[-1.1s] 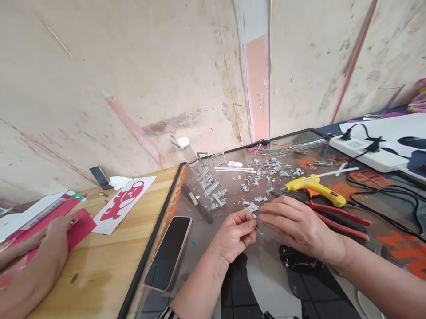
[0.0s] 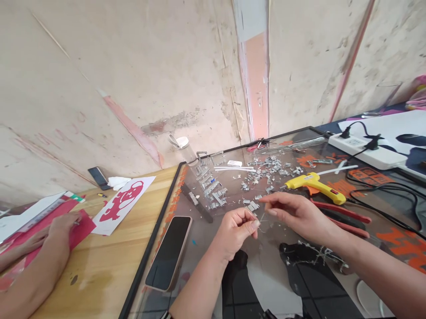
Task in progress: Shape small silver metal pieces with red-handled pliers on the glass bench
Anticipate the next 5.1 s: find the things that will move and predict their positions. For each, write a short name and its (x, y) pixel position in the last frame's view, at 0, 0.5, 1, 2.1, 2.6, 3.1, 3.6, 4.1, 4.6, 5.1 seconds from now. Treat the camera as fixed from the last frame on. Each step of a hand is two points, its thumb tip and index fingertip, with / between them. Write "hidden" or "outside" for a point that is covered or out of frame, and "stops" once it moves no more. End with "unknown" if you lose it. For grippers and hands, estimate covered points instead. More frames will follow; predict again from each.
small silver wire piece: (260, 222) (261, 227) (261, 221) (264, 226) (265, 232) (262, 233) (263, 223) (259, 215) stops
left hand: (262, 223)/(256, 228) (264, 227)/(257, 230) (259, 224)/(261, 232) (258, 227)/(260, 234) (269, 232)/(264, 235) (253, 212)/(261, 230) (264, 227)/(260, 223) (259, 216)/(257, 220) (260, 216)/(256, 222) (261, 219)/(256, 223)
right hand: (269, 213)/(260, 207) (274, 225)/(262, 228) (265, 219)/(264, 221) (264, 224)/(274, 232) (268, 227)/(265, 225) (267, 236)/(260, 229) (265, 222)/(265, 219) (261, 212)/(262, 215) (261, 210)/(263, 214) (264, 213)/(266, 219)

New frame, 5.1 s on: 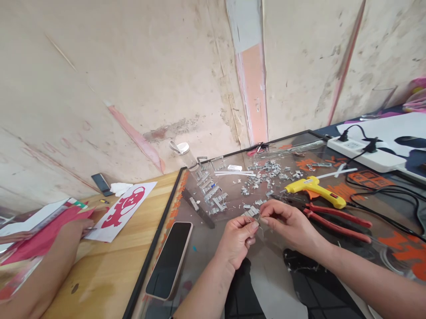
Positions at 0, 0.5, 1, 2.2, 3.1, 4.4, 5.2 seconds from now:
small silver wire piece: (260, 222) (267, 240) (264, 230) (263, 229) (262, 226) (263, 228) (262, 232)
left hand: (261, 225)/(256, 228) (267, 240)/(265, 239) (264, 234)/(268, 242) (263, 232)/(265, 239) (264, 229)/(260, 235) (260, 230)/(260, 237) (264, 229)/(257, 234)
right hand: (263, 219)/(266, 224) (265, 229)/(269, 235) (263, 224)/(266, 227) (265, 227)/(275, 237) (267, 224)/(270, 232) (266, 224)/(268, 232) (268, 227)/(260, 224)

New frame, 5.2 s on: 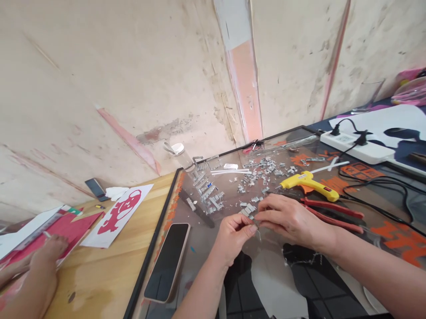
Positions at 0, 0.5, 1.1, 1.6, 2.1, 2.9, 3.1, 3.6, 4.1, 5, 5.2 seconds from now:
red-handled pliers: (313, 207) (313, 207) (313, 207) (313, 207) (315, 211) (292, 187) (287, 182) (272, 194) (270, 192) (263, 208) (264, 210)
small silver wire piece: (258, 229) (258, 223) (248, 222) (248, 223) (254, 225) (239, 214) (233, 206) (229, 212) (225, 205) stops
left hand: (259, 226)/(253, 231) (256, 228)/(257, 235) (249, 219)/(245, 221) (247, 222)/(245, 222) (252, 226)/(248, 225) (242, 212)/(239, 213) (235, 210)/(233, 212) (230, 217)/(229, 218) (225, 207)/(226, 209) stops
right hand: (263, 223)/(256, 221) (261, 220)/(268, 227) (286, 204)/(282, 205) unknown

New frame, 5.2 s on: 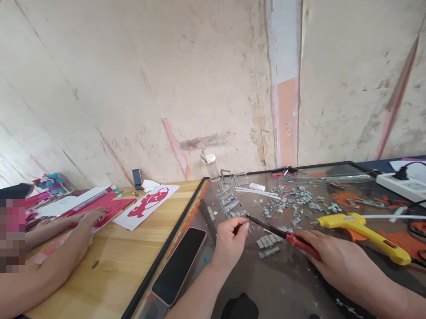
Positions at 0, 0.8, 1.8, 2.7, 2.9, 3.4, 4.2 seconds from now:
red-handled pliers: (296, 240) (321, 227) (311, 232) (314, 244) (314, 247) (313, 225) (316, 230)
small silver wire piece: (247, 220) (259, 241) (260, 237) (259, 230) (259, 230) (260, 231) (263, 257)
left hand: (248, 223)/(251, 227) (257, 240)/(258, 242) (259, 240)/(259, 238) (259, 231)/(261, 240) (259, 233)/(261, 240) (260, 232)/(261, 238) (262, 253)/(265, 255)
right hand: (304, 244)/(298, 242) (331, 227)/(311, 214) (324, 230)/(304, 221) unknown

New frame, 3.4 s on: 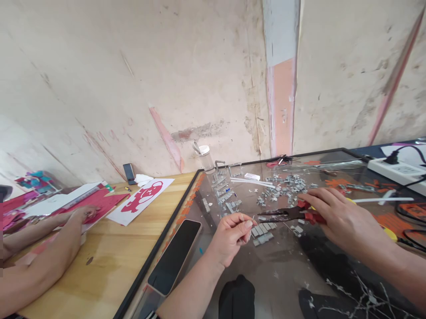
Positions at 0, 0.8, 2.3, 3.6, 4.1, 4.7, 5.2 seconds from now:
red-handled pliers: (306, 213) (311, 217) (310, 222) (303, 220) (312, 216) (313, 221) (315, 222)
small silver wire piece: (254, 221) (256, 246) (258, 255) (254, 224) (256, 248) (259, 259) (262, 264)
left hand: (254, 222)/(255, 227) (255, 243)/(259, 245) (259, 252)/(261, 245) (254, 225)/(252, 234) (258, 244)/(258, 248) (261, 256)/(264, 260) (265, 261)/(268, 267)
right hand: (321, 211)/(302, 197) (315, 209)/(301, 195) (313, 213)/(296, 203) (317, 222)/(297, 214) (321, 208)/(302, 196) (316, 211)/(301, 200) (319, 211)/(302, 201)

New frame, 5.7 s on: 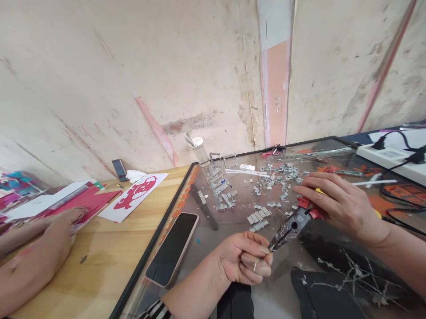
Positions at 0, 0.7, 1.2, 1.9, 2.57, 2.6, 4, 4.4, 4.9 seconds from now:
red-handled pliers: (309, 211) (310, 210) (307, 205) (304, 199) (305, 203) (305, 203) hidden (308, 197) (312, 202)
small silver wire piece: (261, 260) (261, 259) (258, 244) (257, 229) (257, 236) (257, 236) (259, 223) (255, 234) (259, 245)
left hand: (264, 254)/(267, 261) (265, 251)/(268, 259) (261, 240)/(260, 242) (256, 230)/(255, 234) (257, 236)/(258, 239) (257, 236)/(258, 239) (260, 225)/(263, 234) (257, 226)/(256, 233) (260, 238)/(262, 244)
right hand: (307, 200)/(295, 189) (307, 202)/(296, 190) (308, 195)/(296, 189) (312, 192)/(298, 183) (309, 194)/(295, 186) (309, 194)/(295, 186) unknown

